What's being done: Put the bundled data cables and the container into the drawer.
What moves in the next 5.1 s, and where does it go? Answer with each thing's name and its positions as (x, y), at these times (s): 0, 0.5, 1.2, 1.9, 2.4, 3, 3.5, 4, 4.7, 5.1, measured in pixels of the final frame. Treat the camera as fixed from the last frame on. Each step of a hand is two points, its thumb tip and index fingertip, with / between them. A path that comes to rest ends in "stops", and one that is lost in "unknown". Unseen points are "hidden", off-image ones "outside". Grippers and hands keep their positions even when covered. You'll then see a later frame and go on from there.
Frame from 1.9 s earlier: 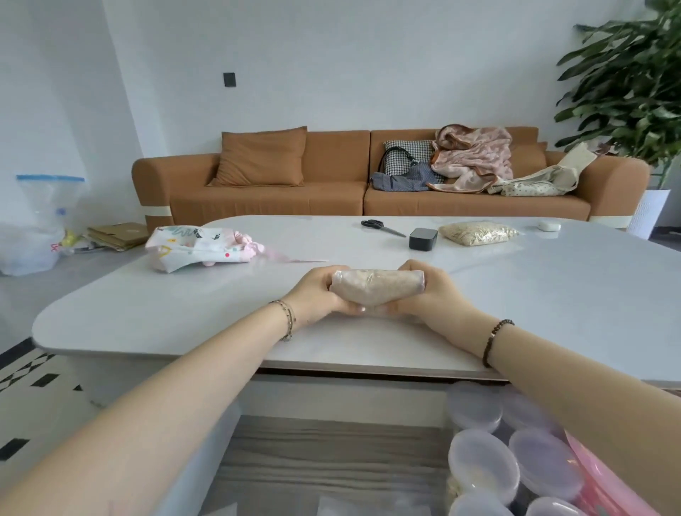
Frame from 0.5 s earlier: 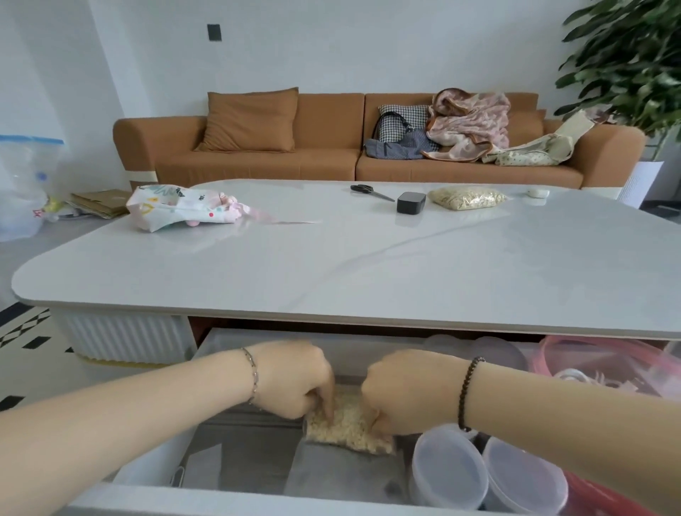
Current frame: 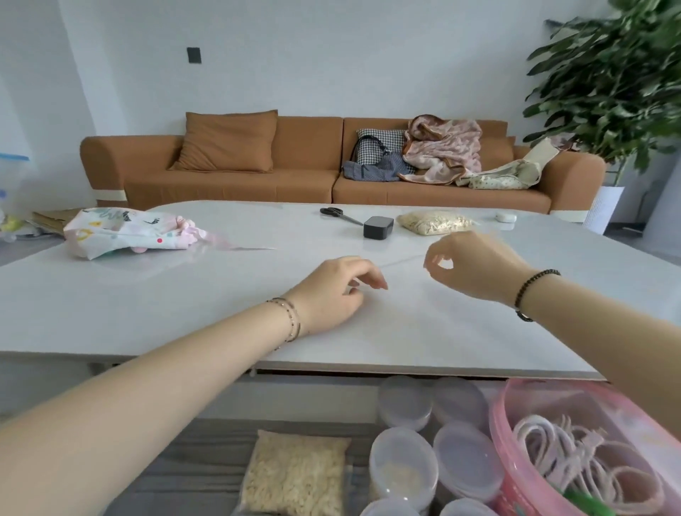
clear bag of oats: (435, 221) (435, 221) (437, 219) (432, 271) (354, 332) outside (157, 504) outside hidden hidden
white drawer with metal handle: (356, 457) (356, 457) (356, 457) (356, 457) (356, 457) (356, 457) (356, 457) (356, 457) (356, 457) (373, 423)
left hand: (348, 290)/(382, 287) (423, 234)/(417, 208) (432, 226)/(419, 222) (408, 248)/(398, 269) (349, 288)/(343, 306) (148, 424)/(99, 491) (141, 503)/(149, 460) (126, 502)/(139, 434) (308, 464)/(291, 484) (341, 480)/(353, 362)
right hand: (431, 264)/(430, 271) (438, 238)/(448, 226) (431, 233)/(443, 224) (439, 265)/(454, 256) (347, 330)/(381, 308) (138, 490)/(168, 472) (191, 496)/(195, 452) (206, 512)/(184, 480) outside/(303, 481) (379, 454)/(401, 329)

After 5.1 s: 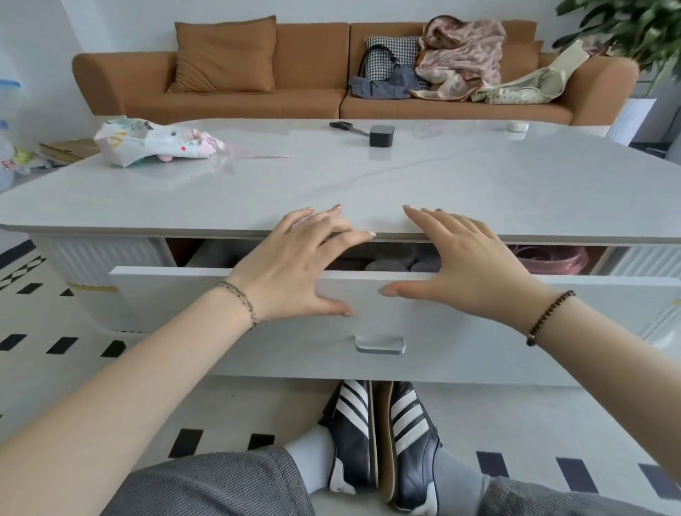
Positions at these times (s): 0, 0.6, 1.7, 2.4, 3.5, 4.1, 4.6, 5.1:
left hand: (356, 313)/(365, 233) (351, 278)/(337, 219) (344, 160)/(345, 164) (326, 36)/outside unknown
right hand: (385, 287)/(405, 205) (404, 250)/(400, 200) (400, 160)/(395, 148) (356, 35)/outside unknown

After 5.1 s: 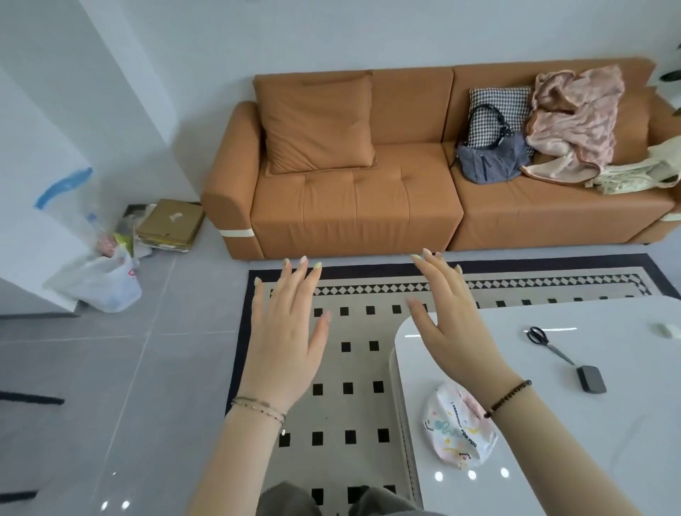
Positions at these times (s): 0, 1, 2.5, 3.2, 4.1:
left hand: (324, 309)/(316, 265) (437, 151)/(451, 143) outside (597, 262)/(594, 277) (542, 257)/(543, 267)
right hand: (413, 297)/(415, 259) (477, 164)/(497, 161) (679, 173)/outside (587, 259)/(586, 273) (517, 270)/(520, 282)

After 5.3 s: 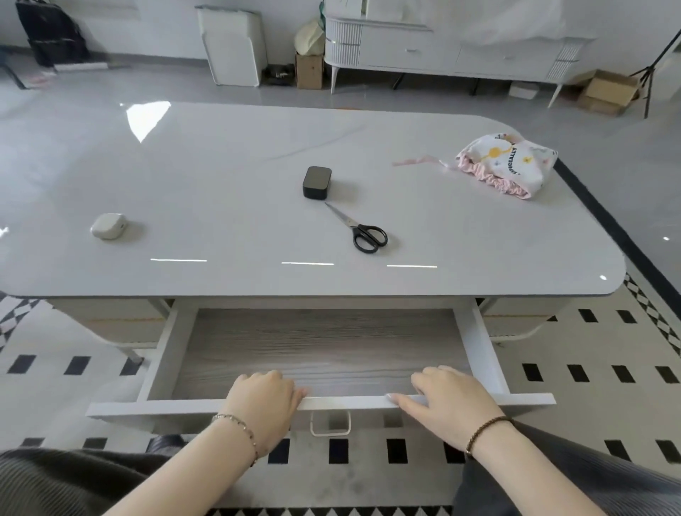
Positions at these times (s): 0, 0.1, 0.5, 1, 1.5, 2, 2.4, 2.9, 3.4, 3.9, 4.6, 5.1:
white patterned pouch with pink ruffle: (508, 164) (508, 164) (508, 164) (508, 164) (508, 164) (503, 163) (484, 191) (462, 267) (416, 338) (419, 385) (417, 361) (418, 366)
left hand: (297, 384)/(287, 392) (286, 394)/(295, 384) (314, 390)/(297, 406) (441, 269)/(445, 256) (480, 204)/(482, 183) (484, 180)/(477, 173) (470, 213)/(466, 207) (440, 301)/(436, 303) (370, 383)/(401, 350) (382, 376)/(368, 371) (349, 382)/(357, 371) (371, 384)/(373, 383)
right hand: (390, 390)/(427, 404) (389, 393)/(426, 413) (392, 393)/(430, 415) (479, 267)/(471, 251) (502, 203)/(518, 181) (508, 191)/(515, 187) (504, 227)/(503, 222) (503, 311)/(488, 303) (452, 380)/(460, 397) (475, 386)/(479, 395) (469, 364)/(444, 353) (418, 344)/(405, 339)

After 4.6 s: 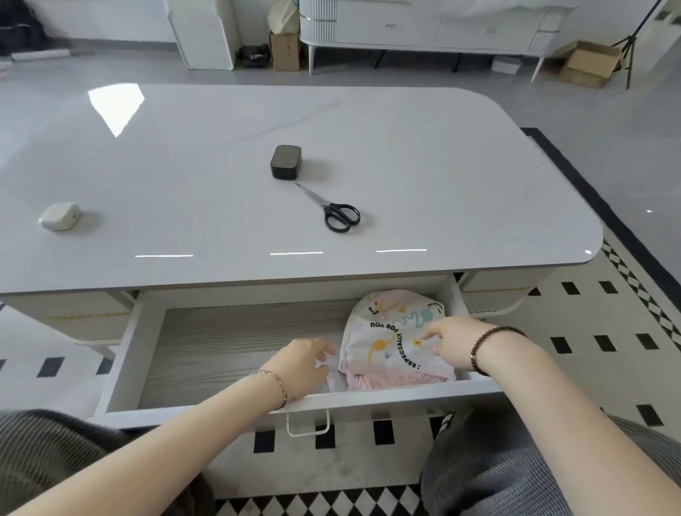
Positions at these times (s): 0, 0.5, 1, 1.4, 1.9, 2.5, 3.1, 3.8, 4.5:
white patterned pouch with pink ruffle: (395, 340) (395, 342) (358, 331) stops
small white earbud case: (61, 216) (61, 216) (61, 216) (61, 216) (92, 213) (108, 236) hidden hidden hidden
small black box: (285, 162) (285, 162) (285, 162) (285, 162) (280, 156) (244, 211) (252, 360) (224, 340) (203, 342)
left hand: (325, 366)/(333, 354) (348, 367)/(351, 366) (175, 272)/(189, 256) (98, 248)/(80, 218) (94, 220)/(86, 199) (116, 243)/(101, 221) (192, 356)/(193, 351) (206, 359)/(190, 356) (249, 270)/(253, 268)
right hand: (444, 340)/(419, 330) (390, 322)/(379, 318) (287, 281)/(283, 261) (250, 219)/(248, 206) (267, 172)/(277, 150) (254, 234)/(278, 185) (270, 374)/(271, 368) (227, 368)/(243, 321) (304, 226)/(297, 213)

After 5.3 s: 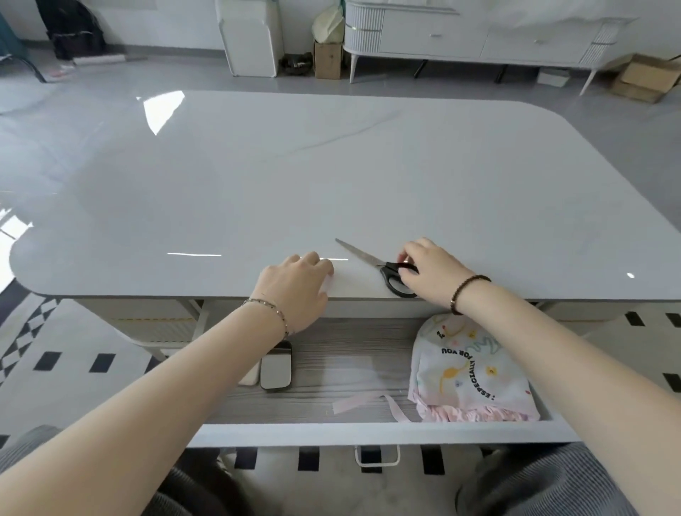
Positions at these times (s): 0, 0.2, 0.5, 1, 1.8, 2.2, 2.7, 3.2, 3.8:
white drawer with wood-grain bottom: (372, 383) (372, 383) (372, 383) (372, 383) (372, 383) (377, 384) (375, 344) (370, 322) (368, 323)
black-handled scissors: (385, 267) (387, 269) (389, 271) (396, 382) (352, 384) (352, 384) (352, 384) hidden hidden
left hand: (322, 282)/(331, 268) (317, 298)/(330, 275) (309, 310)/(323, 285) (297, 313)/(310, 296) (308, 446)/(339, 393) (312, 435)/(362, 384) (317, 322)/(368, 265) (322, 293)/(349, 250) (324, 294)/(352, 245)
right hand: (403, 269)/(401, 264) (398, 268)/(403, 266) (397, 275)/(406, 281) (406, 370)/(403, 376) (373, 379)/(366, 382) (424, 441)/(410, 407) (399, 340)/(399, 275) (426, 297)/(409, 251) (425, 295)/(407, 254)

